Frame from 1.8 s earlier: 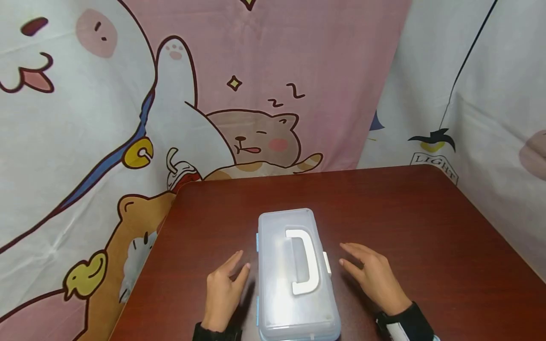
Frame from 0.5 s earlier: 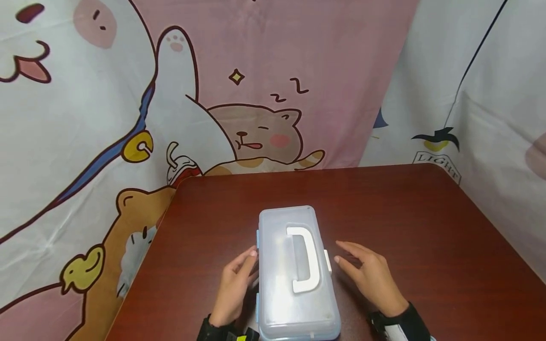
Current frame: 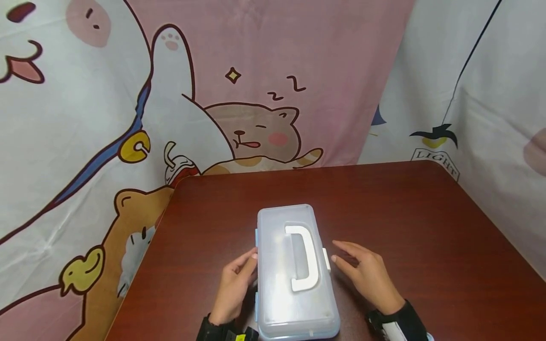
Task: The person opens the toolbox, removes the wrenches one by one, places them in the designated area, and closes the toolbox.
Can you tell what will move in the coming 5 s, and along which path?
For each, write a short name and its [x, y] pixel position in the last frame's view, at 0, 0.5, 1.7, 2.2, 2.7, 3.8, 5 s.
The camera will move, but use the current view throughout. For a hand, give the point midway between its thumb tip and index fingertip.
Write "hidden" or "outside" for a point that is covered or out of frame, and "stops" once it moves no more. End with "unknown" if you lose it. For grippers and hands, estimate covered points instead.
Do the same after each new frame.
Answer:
right hand: [333, 253] [327, 248] [321, 251] stops

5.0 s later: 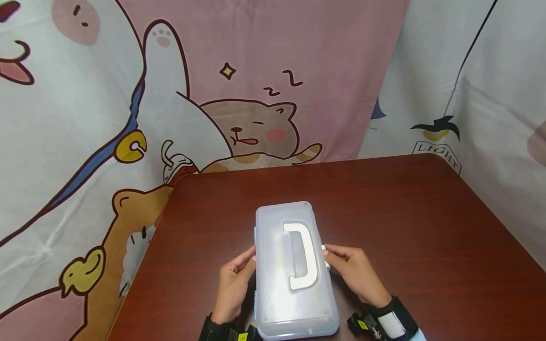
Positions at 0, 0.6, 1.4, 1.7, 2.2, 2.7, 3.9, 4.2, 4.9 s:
right hand: [322, 250] [322, 251] [322, 251] [323, 251] [324, 250] [326, 249] [338, 258] [338, 258] [343, 252]

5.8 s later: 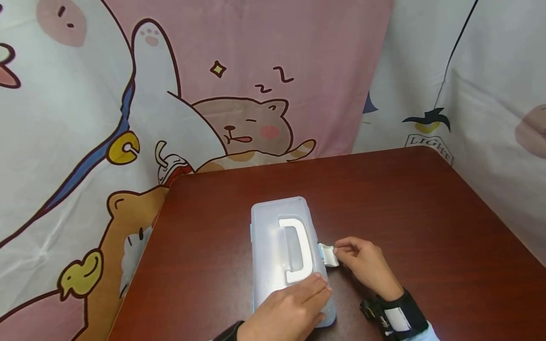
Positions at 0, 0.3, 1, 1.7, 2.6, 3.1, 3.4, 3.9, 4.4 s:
left hand: [326, 308] [331, 309] [332, 313] [332, 316] [317, 314] [308, 315] [306, 316] [298, 319] [294, 320]

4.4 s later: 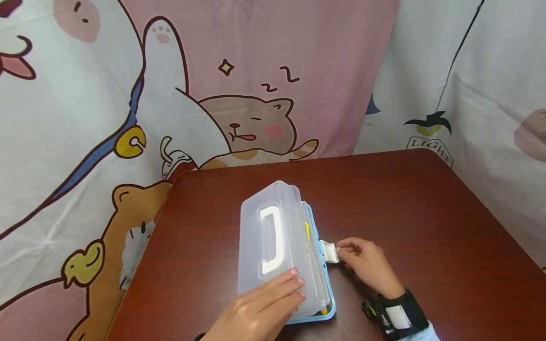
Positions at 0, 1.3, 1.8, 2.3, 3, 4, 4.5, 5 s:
blue plastic toolbox with clear lid: [285, 257] [281, 256] [282, 252] [280, 251] [276, 255] [274, 263] [273, 259] [272, 257]
left hand: [299, 308] [307, 307] [299, 307] [293, 303] [290, 307] [302, 309] [292, 315] [273, 309]
right hand: [339, 251] [338, 250] [341, 249] [342, 248] [327, 248] [311, 251] stops

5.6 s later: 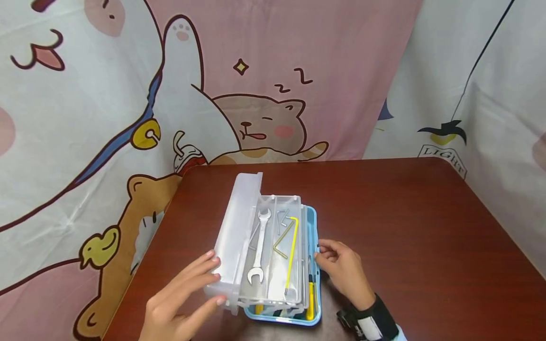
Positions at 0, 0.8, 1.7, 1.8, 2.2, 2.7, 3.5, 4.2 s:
blue plastic toolbox with clear lid: [270, 257] [257, 256] [254, 258] [254, 257] [255, 258] [265, 256] [278, 253] [280, 252]
left hand: [220, 294] [166, 288] [165, 295] [167, 297] [179, 306] [190, 304] [195, 294] [211, 251]
right hand: [316, 252] [316, 251] [316, 250] [316, 249] [318, 248] [328, 245] [343, 243] [347, 245]

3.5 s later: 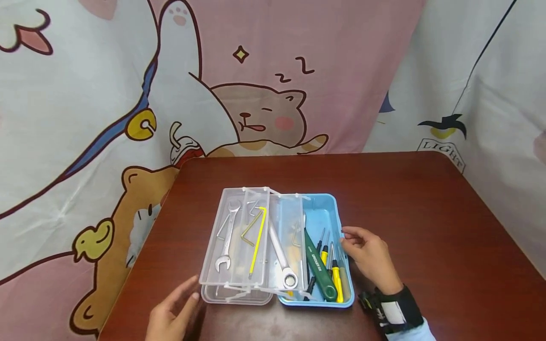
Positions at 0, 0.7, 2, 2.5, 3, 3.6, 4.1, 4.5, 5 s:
green-handled adjustable wrench: [316, 261] [316, 261] [316, 261] [316, 261] [329, 259] [334, 261] [328, 266] [325, 269] [325, 264]
left hand: [195, 288] [212, 246] [326, 263] [329, 272] [329, 276] stops
right hand: [344, 237] [348, 239] [365, 244] [366, 244] [368, 244] [371, 245] [382, 245] [380, 247] [372, 246]

